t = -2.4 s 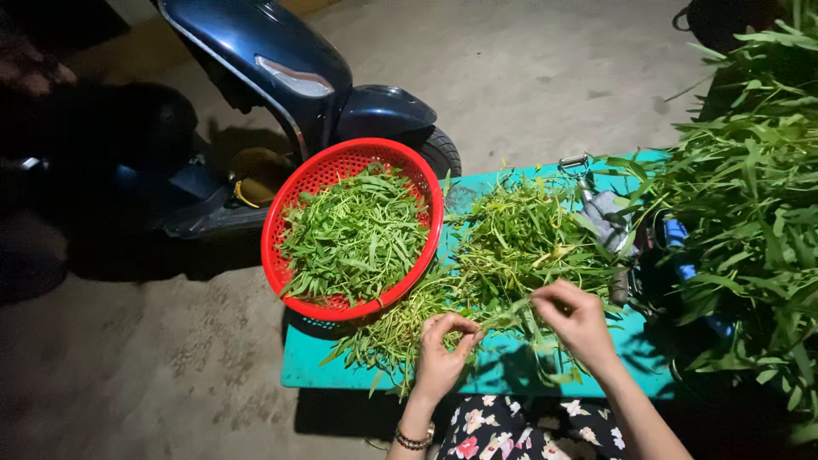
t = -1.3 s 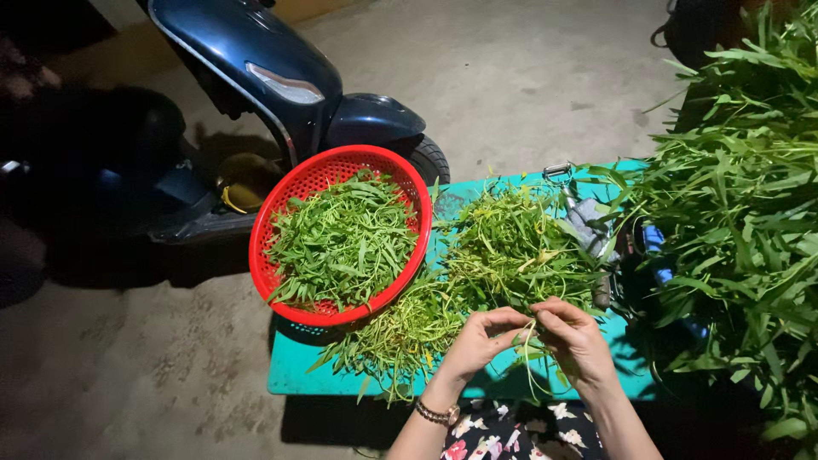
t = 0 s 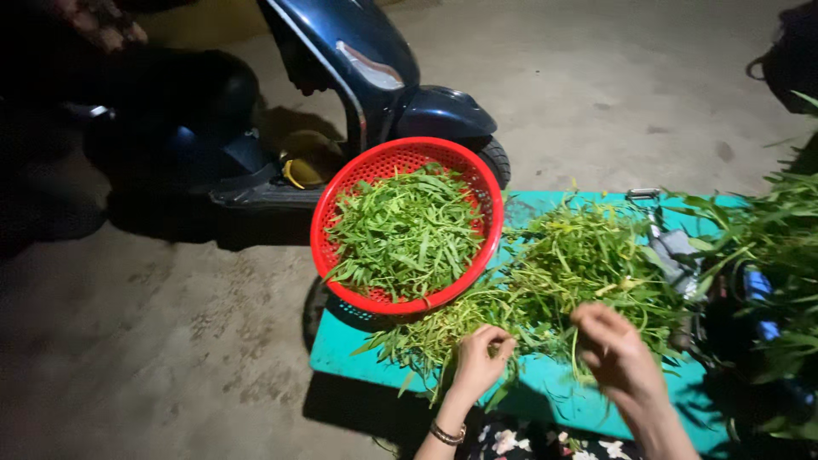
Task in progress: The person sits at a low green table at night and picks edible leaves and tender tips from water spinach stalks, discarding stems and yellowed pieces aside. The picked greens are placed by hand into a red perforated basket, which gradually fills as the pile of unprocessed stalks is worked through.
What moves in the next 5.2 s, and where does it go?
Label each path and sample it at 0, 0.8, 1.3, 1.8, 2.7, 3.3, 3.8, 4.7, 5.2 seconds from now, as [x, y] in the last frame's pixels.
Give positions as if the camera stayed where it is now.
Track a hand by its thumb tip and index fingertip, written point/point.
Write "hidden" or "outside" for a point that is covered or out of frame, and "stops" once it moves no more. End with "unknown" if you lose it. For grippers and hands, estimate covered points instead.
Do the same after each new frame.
small water spinach sprig: hidden hidden [407, 204] [443, 272] [459, 312] hidden hidden hidden hidden
thin water spinach stalk: hidden hidden hidden hidden hidden hidden [535, 280] [546, 367] [536, 378]
left hand: [517, 343]/[513, 345] [423, 197]/[421, 180] [417, 198]/[415, 194] [433, 272]/[433, 267] [458, 322]/[457, 317] [533, 325]/[522, 320] [534, 276]/[533, 273] [531, 349]/[529, 356] [531, 352]/[530, 360]
right hand: [589, 320]/[584, 319] [475, 272]/[470, 268] [477, 265]/[471, 262] [457, 274]/[451, 270] [521, 275]/[516, 268] [625, 358]/[618, 350] [634, 377]/[626, 368] [586, 382]/[581, 374] [549, 376]/[546, 371]

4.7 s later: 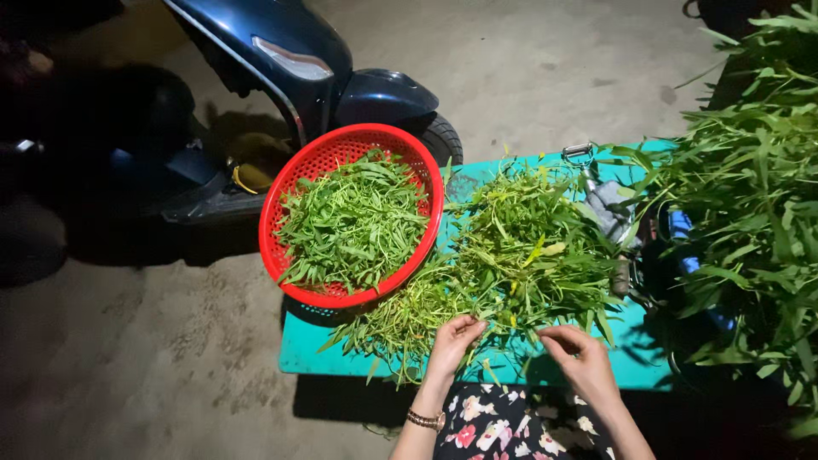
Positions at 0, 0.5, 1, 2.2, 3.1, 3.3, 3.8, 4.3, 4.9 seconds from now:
thin water spinach stalk: [506, 332] [497, 344] [554, 353] [523, 350] [537, 335] [556, 339] [558, 322] [391, 187] hidden
left hand: [489, 318]/[488, 324] [490, 321]/[490, 328] [458, 315]/[434, 292] [516, 352]/[510, 349] [532, 333]/[528, 330] [498, 317]/[497, 319] [464, 330]/[450, 307] [464, 358]/[453, 334] [496, 289]/[497, 277]
right hand: [545, 340]/[540, 333] [509, 341]/[507, 336] [552, 313]/[543, 317] [535, 359]/[529, 339] [552, 331]/[540, 331] [566, 315]/[550, 315] [571, 299]/[551, 289] [369, 177]/[387, 167] [588, 326]/[570, 328]

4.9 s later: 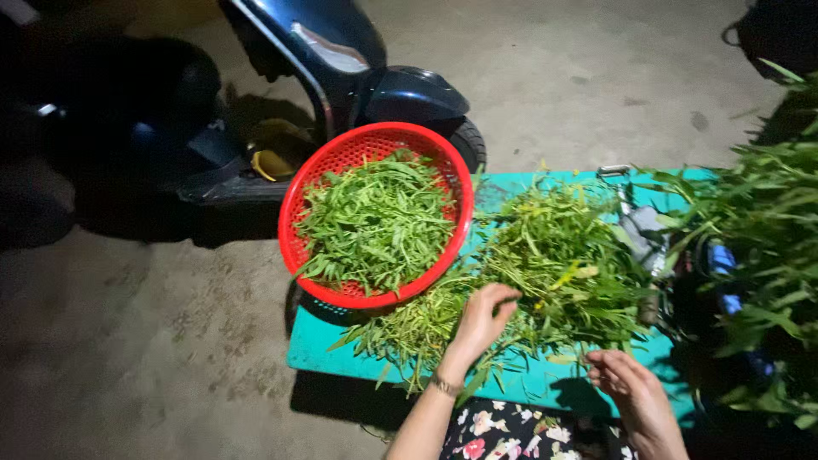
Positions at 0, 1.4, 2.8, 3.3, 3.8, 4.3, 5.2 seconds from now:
leafy water spinach stalk: hidden [545, 276] [542, 280] [536, 314] [552, 391] [537, 392] [612, 370]
left hand: [517, 304]/[518, 292] [496, 297]/[494, 295] [485, 277]/[494, 275] [519, 326]/[514, 312] [521, 355]/[518, 347] [517, 350]/[515, 336] [555, 359]/[561, 341]
right hand: [607, 352]/[588, 351] [582, 259]/[580, 264] [596, 290]/[591, 281] [513, 351]/[525, 347] [552, 349]/[548, 328] [548, 369]/[535, 343] [588, 339]/[575, 329]

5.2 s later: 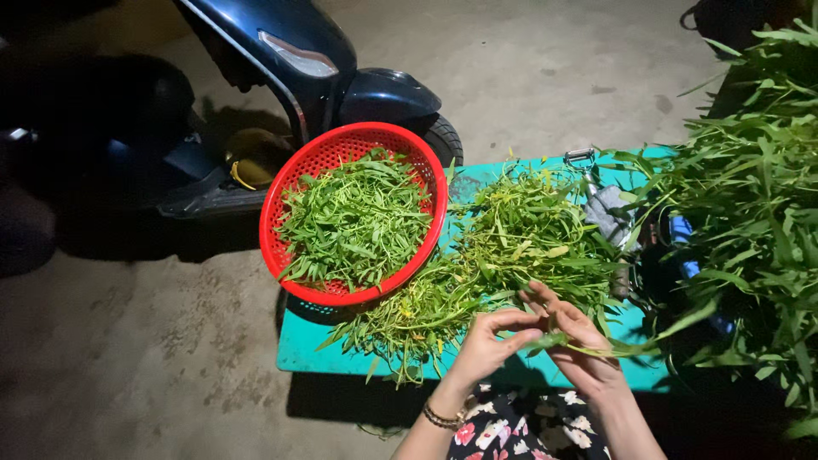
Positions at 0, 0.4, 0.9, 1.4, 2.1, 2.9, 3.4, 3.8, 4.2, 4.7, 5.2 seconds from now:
leafy water spinach stalk: [588, 344] [549, 350] [515, 354] [484, 314] [432, 323] [412, 336] [356, 327] [309, 247] hidden hidden hidden
left hand: [535, 338]/[538, 320] [536, 339]/[522, 323] [522, 323]/[518, 323] [502, 325]/[501, 310] [439, 308]/[442, 301] [433, 315]/[433, 307] [373, 290]/[370, 284] [343, 241]/[314, 202] [473, 263]/[474, 247] [495, 251]/[492, 248] [430, 301]/[438, 274]
right hand: [564, 316]/[551, 308] [541, 314]/[529, 305] [547, 317]/[543, 309] [538, 301]/[533, 294] [498, 302]/[501, 305] [474, 270]/[471, 270] [469, 290]/[469, 268] [480, 296]/[476, 277] [584, 299]/[578, 311] [597, 322]/[591, 331] [572, 327]/[570, 337]

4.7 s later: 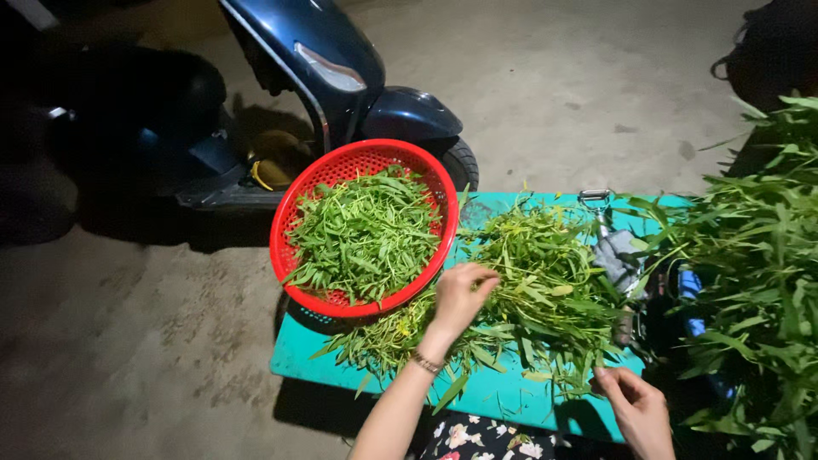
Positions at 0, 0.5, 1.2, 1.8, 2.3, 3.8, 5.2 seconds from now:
thin water spinach stalk: hidden hidden hidden [481, 284] [497, 330] [537, 379] [439, 259]
left hand: [499, 282]/[497, 278] [429, 323]/[440, 297] [431, 301]/[445, 293] [461, 286]/[460, 282] [450, 332]/[451, 326] [546, 371]/[546, 358] [454, 349]/[446, 342]
right hand: [596, 366]/[589, 374] [569, 368]/[567, 378] [565, 373]/[561, 382] [576, 370]/[574, 374] [552, 360]/[545, 328] [570, 366]/[557, 373] [453, 253]/[445, 254]

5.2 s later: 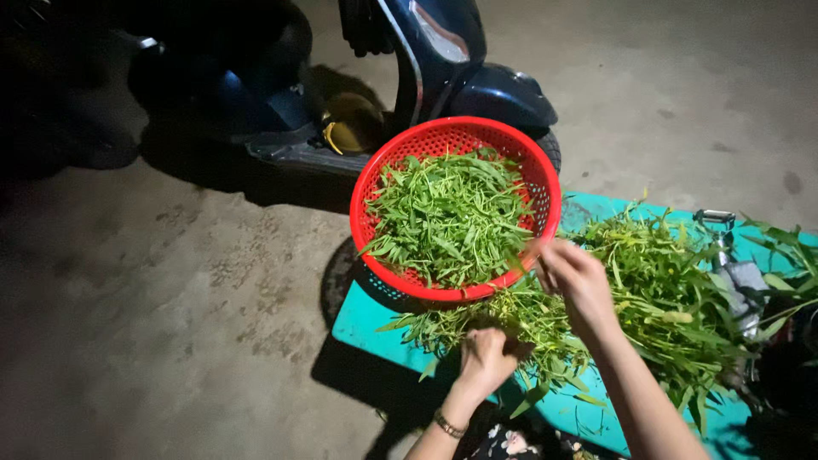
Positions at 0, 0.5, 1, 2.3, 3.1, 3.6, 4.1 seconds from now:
leafy water spinach stalk: hidden hidden [603, 289] [633, 356] [635, 383] [635, 393] [654, 342]
left hand: [522, 351]/[513, 341] [521, 352]/[520, 318] [599, 281]/[605, 278] [602, 357]/[598, 346] [603, 361]/[607, 353] [620, 366]/[632, 355] [598, 346]/[598, 338]
right hand: [547, 252]/[533, 251] [621, 351]/[609, 344] [687, 403]/[673, 388] [650, 362]/[658, 334] [653, 342]/[626, 325] [629, 342]/[610, 336] [751, 364]/[749, 349]

